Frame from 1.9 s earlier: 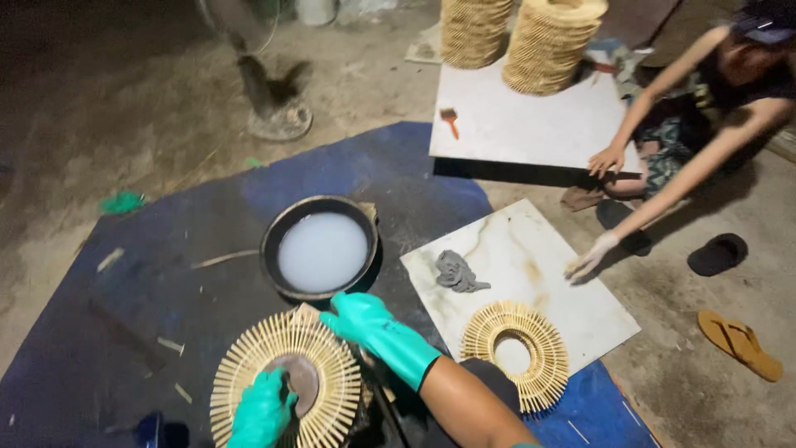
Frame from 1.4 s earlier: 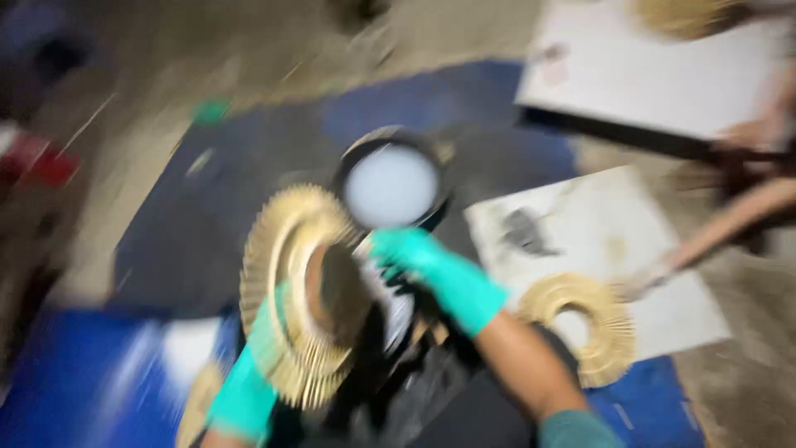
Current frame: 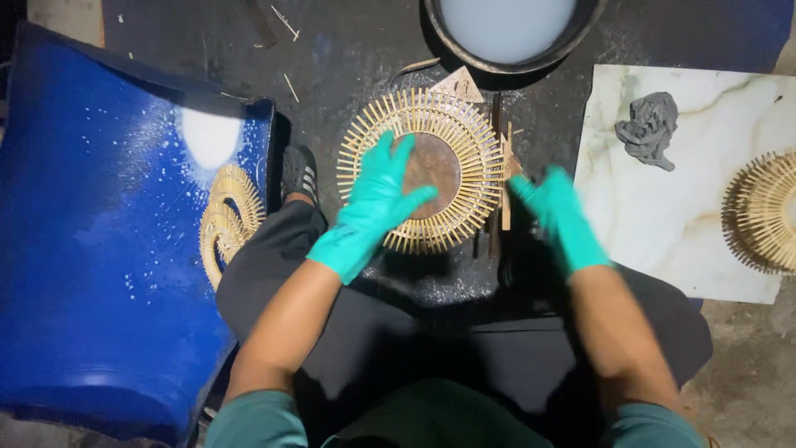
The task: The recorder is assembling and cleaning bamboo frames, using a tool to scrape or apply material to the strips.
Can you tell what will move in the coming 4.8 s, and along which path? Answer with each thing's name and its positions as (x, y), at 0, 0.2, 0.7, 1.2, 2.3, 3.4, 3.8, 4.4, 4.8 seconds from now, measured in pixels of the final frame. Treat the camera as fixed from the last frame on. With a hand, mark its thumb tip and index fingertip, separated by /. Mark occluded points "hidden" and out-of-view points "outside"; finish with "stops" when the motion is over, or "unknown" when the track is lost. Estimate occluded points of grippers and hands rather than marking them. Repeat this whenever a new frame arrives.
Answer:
long dark metal blade: (495, 174) (498, 176) (552, 160) (608, 110) (536, 156) (569, 200) (521, 321) (514, 286) (527, 290)
flat bamboo stick: (506, 180) (513, 176) (520, 147) (450, 159) (511, 180) (534, 189) (491, 259) (491, 259) (504, 255)
left hand: (428, 196)/(408, 137) (438, 201)/(412, 135) (450, 168)/(426, 126) (417, 136)/(422, 122) (441, 206)/(435, 141) (441, 201)/(435, 135) (443, 202)/(434, 135) (435, 215)/(450, 148) (441, 203)/(445, 140)
right hand: (515, 180)/(545, 174) (493, 192)/(510, 195) (535, 185)/(505, 204) (568, 182)/(585, 172) (521, 176)/(536, 179) (558, 193)/(550, 188) (512, 266)/(494, 257) (509, 266)/(501, 250) (523, 256)/(536, 236)

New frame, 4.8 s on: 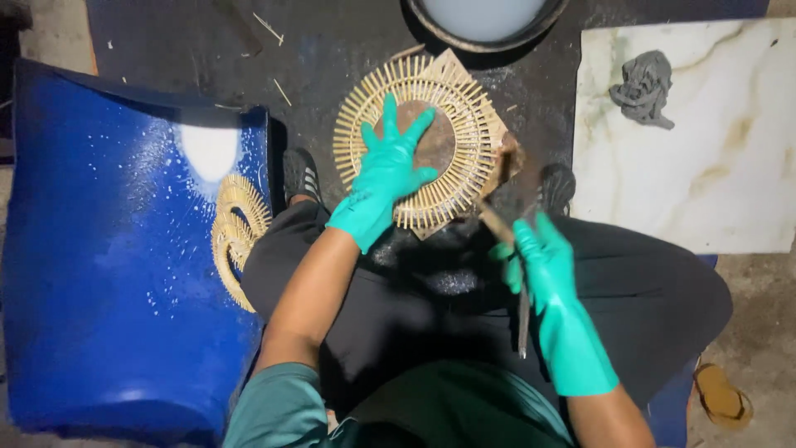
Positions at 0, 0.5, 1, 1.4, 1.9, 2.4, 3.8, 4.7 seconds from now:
round bamboo spoke frame with wooden disc: (414, 142) (416, 136) (412, 131) (412, 134) (418, 133) (433, 167) (440, 101) (438, 129)
long dark metal blade: (524, 261) (531, 154) (626, 171) (589, 226) (606, 144) (602, 137) hidden (531, 264)
flat bamboo stick: (499, 228) (510, 169) (536, 174) (478, 197) (526, 164) hidden (565, 157) (503, 252)
left hand: (433, 181)/(431, 115) (430, 181)/(432, 112) (432, 172)/(433, 108) (432, 174)/(433, 113) (431, 180)/(430, 112) (453, 194)/(455, 134) (466, 171)/(462, 104) (449, 168)/(445, 102)
right hand: (518, 228)/(532, 206) (510, 165)/(542, 163) (564, 161)/(567, 159) (496, 197)/(493, 178) (547, 161)/(562, 169) (556, 169)/(550, 173) (594, 168)/(608, 182) (526, 229)/(510, 220)

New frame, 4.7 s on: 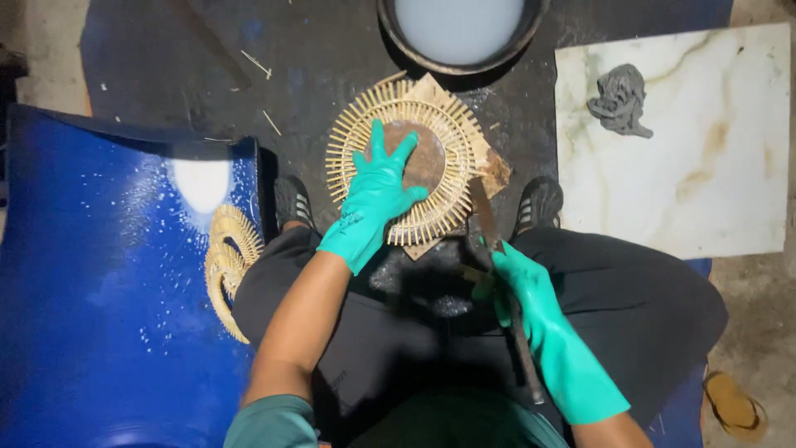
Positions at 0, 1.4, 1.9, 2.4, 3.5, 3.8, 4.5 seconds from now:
round bamboo spoke frame with wooden disc: (407, 162) (401, 166) (402, 164) (399, 168) (397, 172) stops
long dark metal blade: (506, 286) (535, 161) (509, 167) (545, 248) (550, 187) (510, 180) (537, 238)
flat bamboo stick: (479, 276) (509, 178) (486, 183) (473, 227) (512, 194) (485, 196) (464, 219)
left hand: (422, 197)/(414, 135) (414, 199)/(401, 137) (409, 205)/(406, 144) (412, 199)/(407, 142) (415, 205)/(408, 144) (416, 207)/(408, 146) (413, 210)/(410, 155)
right hand: (497, 252)/(484, 244) (506, 175)/(527, 169) (485, 185)/(503, 175) (478, 226)/(478, 213) (509, 195)/(522, 193) (485, 192)/(502, 187) (468, 219)/(469, 209)

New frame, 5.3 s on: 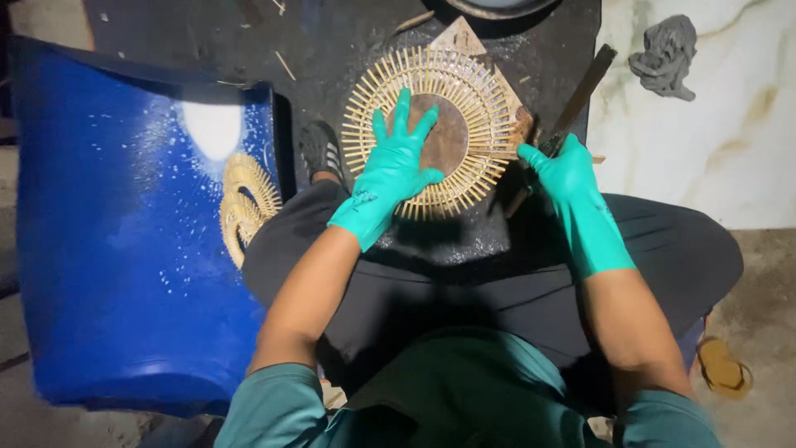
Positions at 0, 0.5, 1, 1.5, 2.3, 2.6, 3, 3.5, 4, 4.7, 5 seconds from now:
long dark metal blade: (560, 131) (543, 247) (525, 258) (522, 256) (512, 237) (512, 251) (608, 124) (557, 156) (510, 242) (622, 119) (554, 126)
flat bamboo stick: (522, 153) (515, 236) (502, 238) (497, 245) (484, 241) (490, 240) (546, 137) (516, 156) (486, 247) (548, 141) (535, 140)
left hand: (440, 181)/(435, 109) (439, 177)/(432, 103) (440, 176)/(432, 102) (432, 180)/(436, 109) (444, 170)/(427, 96) (436, 177)/(436, 103) (438, 168)/(424, 101) (442, 167)/(417, 96) (445, 162)/(412, 92) (443, 165)/(419, 94) (441, 172)/(425, 100)
right hand: (523, 148)/(547, 140) (533, 208)/(531, 192) (513, 217)/(505, 195) (508, 225)/(500, 206) (499, 230)/(494, 210) (505, 221)/(503, 199) (559, 145)/(603, 105) (532, 160)/(566, 120) (506, 231)/(505, 212) (567, 144)/(590, 117) (532, 135)/(562, 125)

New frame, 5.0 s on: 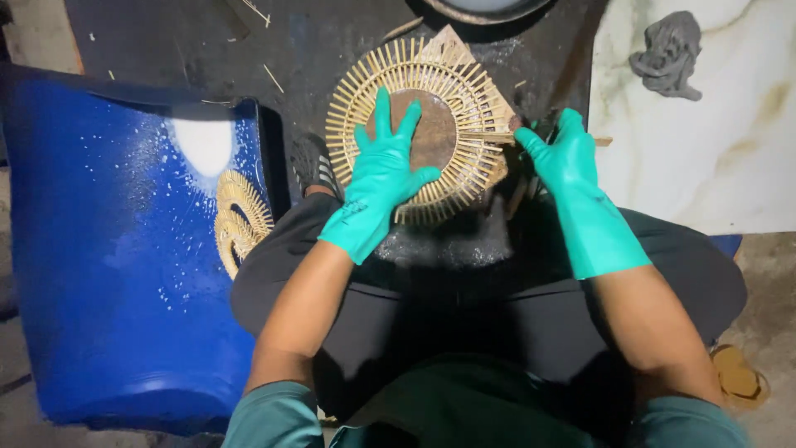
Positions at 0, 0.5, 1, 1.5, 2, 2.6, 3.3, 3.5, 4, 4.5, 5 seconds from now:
long dark metal blade: (547, 124) (558, 125) (515, 260) (506, 252) (507, 249) (613, 131) (567, 121) (575, 112) (628, 192) (490, 282) (544, 167)
flat bamboo stick: (529, 139) (534, 139) (487, 258) (480, 258) (482, 247) (554, 152) (532, 153) (540, 139) (550, 174) (478, 247) (516, 172)
left hand: (435, 178)/(414, 105) (432, 173)/(416, 104) (434, 167)/(404, 100) (430, 171)/(409, 103) (425, 178)/(431, 119) (430, 175)/(430, 114) (427, 180)/(431, 113) (426, 180)/(432, 115) (430, 174)/(431, 109) (437, 168)/(409, 99) (432, 169)/(405, 103)
right hand: (526, 134)/(556, 123) (529, 134)/(552, 117) (501, 231)/(499, 201) (497, 232)/(487, 208) (505, 219)/(491, 204) (552, 150)/(569, 140) (523, 148)/(539, 149) (531, 133)/(554, 130) (554, 181)/(564, 171) (491, 246)/(491, 224) (514, 173)/(579, 143)

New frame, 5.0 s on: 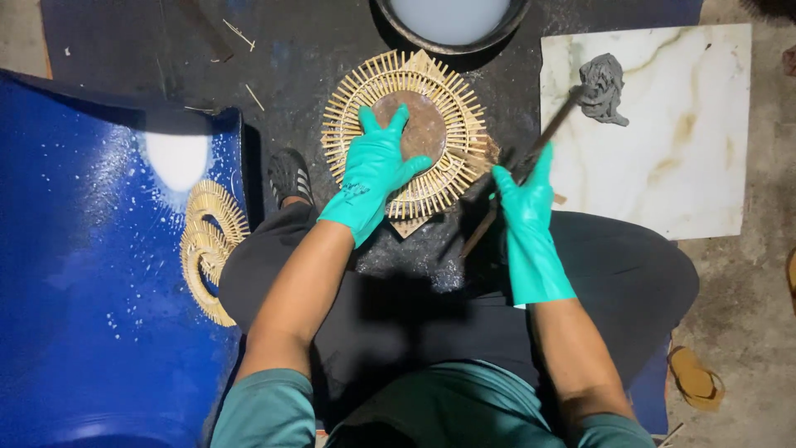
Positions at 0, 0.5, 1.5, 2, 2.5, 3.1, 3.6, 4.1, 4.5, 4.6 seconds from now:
round bamboo spoke frame with wooden disc: (404, 133) (410, 133) (418, 141) (416, 136) (416, 138) (416, 146) (402, 151) (401, 158) (401, 157) (402, 164)
long dark metal blade: (525, 168) (523, 163) (535, 163) (571, 241) (546, 240) (557, 234) (546, 222) (574, 212) (550, 205) (550, 205)
flat bamboo stick: (500, 173) (505, 172) (521, 168) (490, 195) (476, 203) (487, 201) (478, 197) (489, 188) (474, 180) (479, 177)
left hand: (425, 168)/(401, 108) (428, 169)/(405, 110) (424, 177)/(422, 118) (424, 177)/(423, 123) (419, 182)/(423, 130) (404, 180)/(421, 147) (387, 184)/(363, 135) (342, 160)/(335, 157) (374, 175)/(315, 148) (374, 177)/(316, 148)
right hand: (499, 173)/(553, 147) (494, 169)/(542, 133) (515, 166)/(546, 149) (502, 198)/(495, 183) (481, 207)/(477, 192) (495, 203)/(488, 187) (486, 203)/(481, 188) (502, 187)/(498, 174) (487, 185)/(479, 170) (488, 176)/(485, 162)

